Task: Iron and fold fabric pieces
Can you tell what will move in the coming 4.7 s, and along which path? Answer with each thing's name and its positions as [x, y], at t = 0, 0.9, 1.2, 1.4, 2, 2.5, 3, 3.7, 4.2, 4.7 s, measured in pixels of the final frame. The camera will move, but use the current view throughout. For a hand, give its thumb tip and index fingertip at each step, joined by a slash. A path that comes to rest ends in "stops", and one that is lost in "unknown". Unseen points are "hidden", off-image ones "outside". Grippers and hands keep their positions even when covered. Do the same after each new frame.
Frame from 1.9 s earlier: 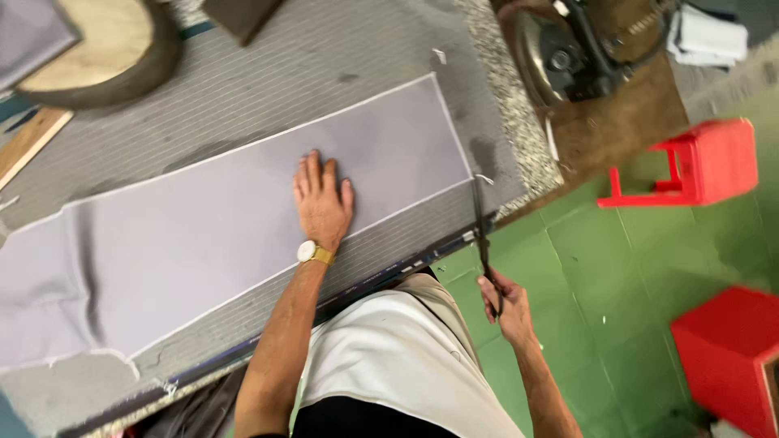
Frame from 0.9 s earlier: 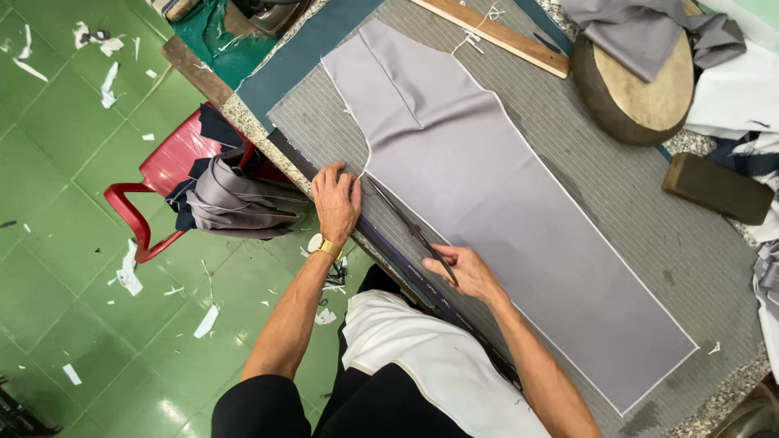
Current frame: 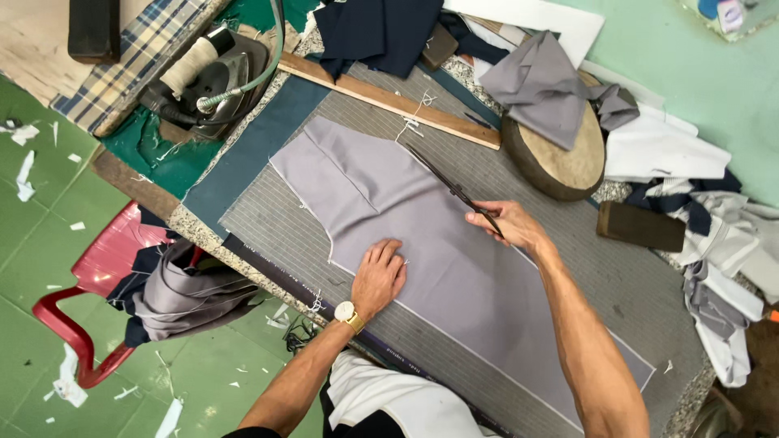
large dark tailor's scissors: [460, 195] [495, 172] [511, 179] stops
lavender-grey trouser fabric panel: [450, 262] [450, 262] [450, 262] [448, 258] [503, 326] [494, 346] [477, 361] [482, 306] [488, 310] [488, 310]
left hand: [404, 267]/[401, 264] [404, 265]/[400, 263] [351, 260]/[348, 258] [360, 261]/[359, 257] [541, 403]/[552, 402] [425, 338]/[449, 312] [435, 268]/[434, 261] [510, 341]/[520, 310] [566, 395]/[588, 362] [578, 406]/[603, 376]
right hand: [467, 217]/[474, 205] [520, 205]/[513, 178] [538, 235]/[544, 223] [522, 271]/[532, 251] [549, 352]/[567, 305] [633, 401]/[636, 389] [608, 403]/[600, 382] [573, 405]/[592, 390] [578, 411]/[598, 386] outside

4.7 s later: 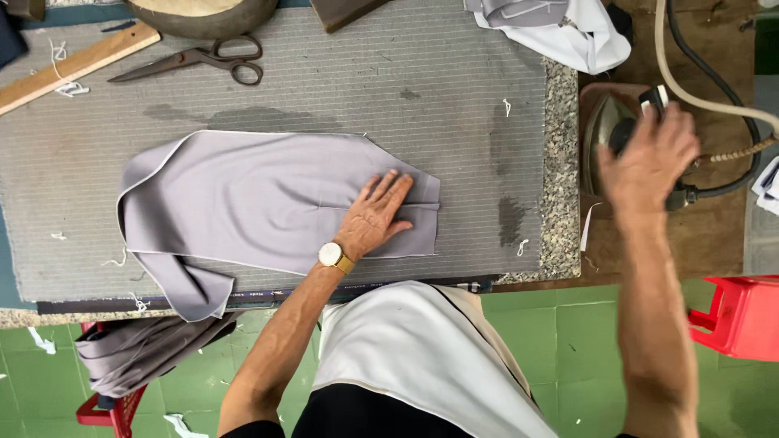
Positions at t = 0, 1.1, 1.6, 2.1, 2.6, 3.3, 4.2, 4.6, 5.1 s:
black-handled steam iron with hose: [631, 152] [537, 218] [480, 224] [456, 218] [458, 217] [423, 211] [469, 213] [402, 207] [441, 211]
left hand: [413, 224]/[409, 181] [420, 229]/[420, 180] [421, 233]/[418, 183] [390, 230]/[387, 190] [376, 227]/[364, 185] [370, 240]/[359, 182] [347, 233]/[329, 181] [341, 230]/[321, 181] [333, 225]/[317, 181]
right hand: [597, 144]/[651, 108] [495, 208]/[512, 189] [431, 235]/[446, 212] [412, 235]/[418, 214] [416, 234]/[427, 219] [375, 232]/[391, 221] [423, 231]/[442, 219] [350, 228]/[369, 216] [392, 227]/[411, 222]

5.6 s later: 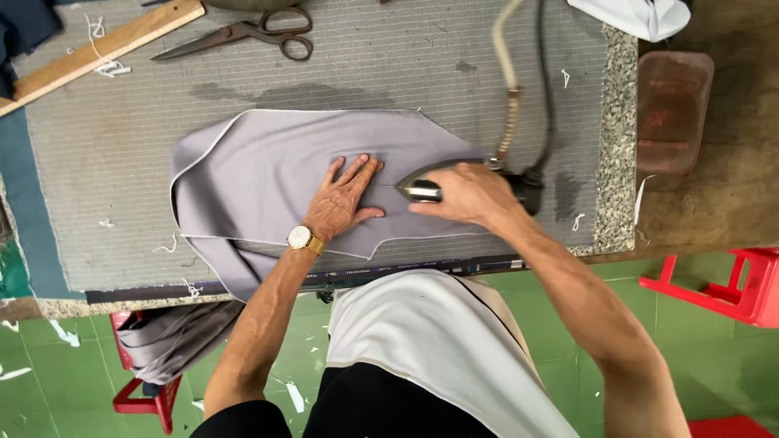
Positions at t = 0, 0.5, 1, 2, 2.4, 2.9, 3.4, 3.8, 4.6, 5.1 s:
black-handled steam iron with hose: [466, 189] [448, 190] [497, 182] [383, 187] [383, 186] [431, 196] [600, 188] [596, 178] [597, 175] [594, 181]
dark wooden pressing block: outside outside outside outside outside [274, 187] [288, 197] stops
left hand: [383, 217]/[375, 160] [375, 208]/[363, 158] [373, 211]/[369, 156] outside [367, 52]/[325, 13] [284, 240]/[250, 188] [359, 210]/[340, 170] [483, 207]/[484, 175] [482, 221]/[483, 192] [480, 226]/[480, 195]
right hand: [414, 206]/[436, 199] [399, 206]/[421, 200] [455, 199]/[478, 195] [327, 221]/[346, 201] [328, 213]/[340, 195] [377, 229]/[390, 204] [549, 172]/[570, 162] [549, 170]/[562, 157] [556, 168]/[566, 153] [546, 194]/[553, 172]

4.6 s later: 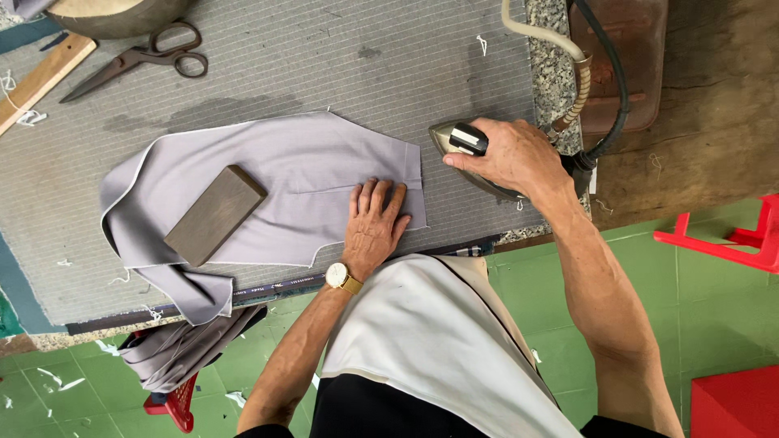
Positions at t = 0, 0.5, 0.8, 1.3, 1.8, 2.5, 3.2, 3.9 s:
black-handled steam iron with hose: [499, 158] [489, 166] [463, 173] [433, 170] [390, 175] [411, 178] [363, 185] [375, 194]
dark wooden pressing block: [215, 215] [215, 215] [215, 215] [215, 215] [215, 215] [227, 207] [171, 235] [242, 204]
left hand: [409, 216]/[404, 185] [409, 220]/[403, 188] [405, 230]/[397, 195] [340, 226]/[317, 193] [294, 221]/[266, 197] [242, 239]/[214, 199] [193, 259]/[149, 228] [249, 232]/[241, 197]
right hand: [449, 158]/[469, 136] [429, 192]/[446, 163] [399, 207]/[417, 184] [377, 207]/[385, 186] [331, 210]/[337, 189] [360, 210]/[372, 197] [293, 219]/[314, 205] [315, 219]/[332, 206]

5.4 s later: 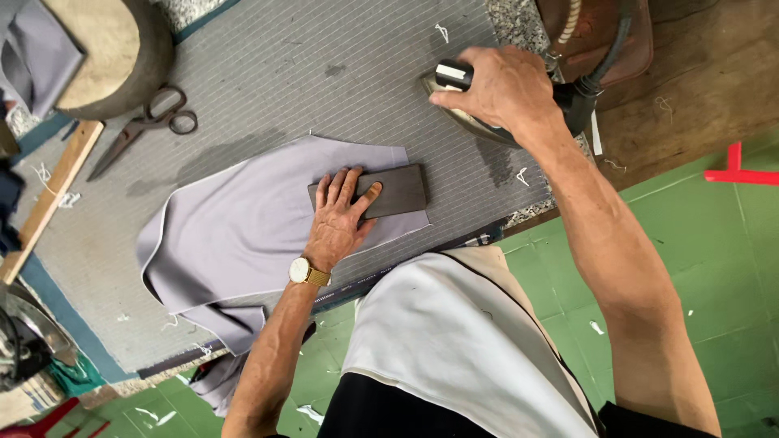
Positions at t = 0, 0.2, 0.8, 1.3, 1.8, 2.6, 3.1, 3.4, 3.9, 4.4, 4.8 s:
lavender-grey trouser fabric panel: [274, 221] [274, 221] [274, 221] [285, 238] [181, 203] [271, 213] stops
black-handled steam iron with hose: [502, 103] [501, 101] [506, 107] [506, 107] [506, 107] [506, 107] [506, 107] [506, 107] [504, 104] [351, 199] [305, 269]
dark wooden pressing block: [368, 195] [368, 193] [253, 45] stops
left hand: [372, 219]/[378, 186] [373, 220]/[378, 185] [279, 146]/[274, 134] [221, 219]/[220, 211] [38, 331]/[22, 319] [304, 239]/[275, 215] [336, 247]/[314, 212] [341, 256]/[318, 218] [288, 281]/[255, 266] [255, 305]/[237, 296] [180, 293]/[164, 286]
right hand: [433, 99]/[465, 57] [427, 99]/[455, 41] [380, 156]/[372, 148] [370, 171]/[369, 162] [289, 149]/[259, 145] [319, 254]/[303, 222] [333, 242]/[324, 203] [348, 209]/[331, 179] [437, 121]/[445, 72] [285, 251]/[296, 207] [252, 323]/[265, 298]

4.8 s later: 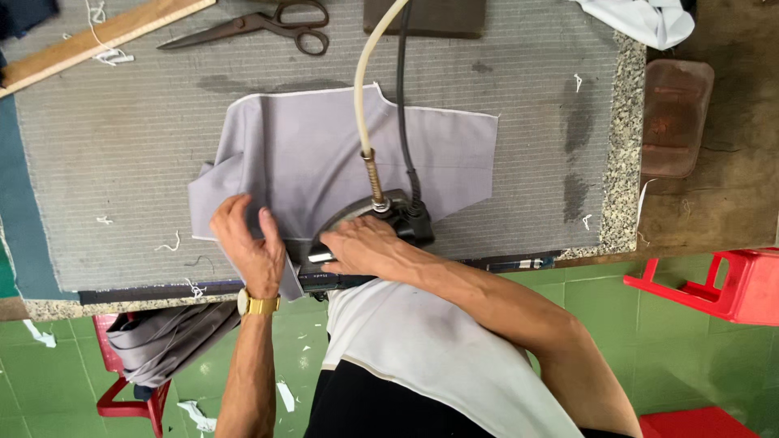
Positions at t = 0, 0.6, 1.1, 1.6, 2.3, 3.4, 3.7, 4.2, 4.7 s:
black-handled steam iron with hose: [371, 234] [514, 219] [439, 170] [514, 89] [516, 192] [519, 121] [558, 168] [464, 165] [475, 110]
left hand: [264, 208]/[250, 193] [368, 228]/[369, 218] [371, 229]/[371, 219] [370, 230]/[370, 219] [301, 109]/[288, 80] [320, 172]/[315, 159] [337, 214]/[338, 204] [340, 156]/[338, 143] [422, 49]/outside
right hand: [321, 268]/[330, 248] [476, 227]/[489, 208] [389, 189]/[400, 170] [468, 68]/[488, 63] [473, 192]/[490, 170] [481, 93]/[499, 96] [526, 159]/[544, 143] [421, 169]/[425, 149] [433, 98]/[451, 93]

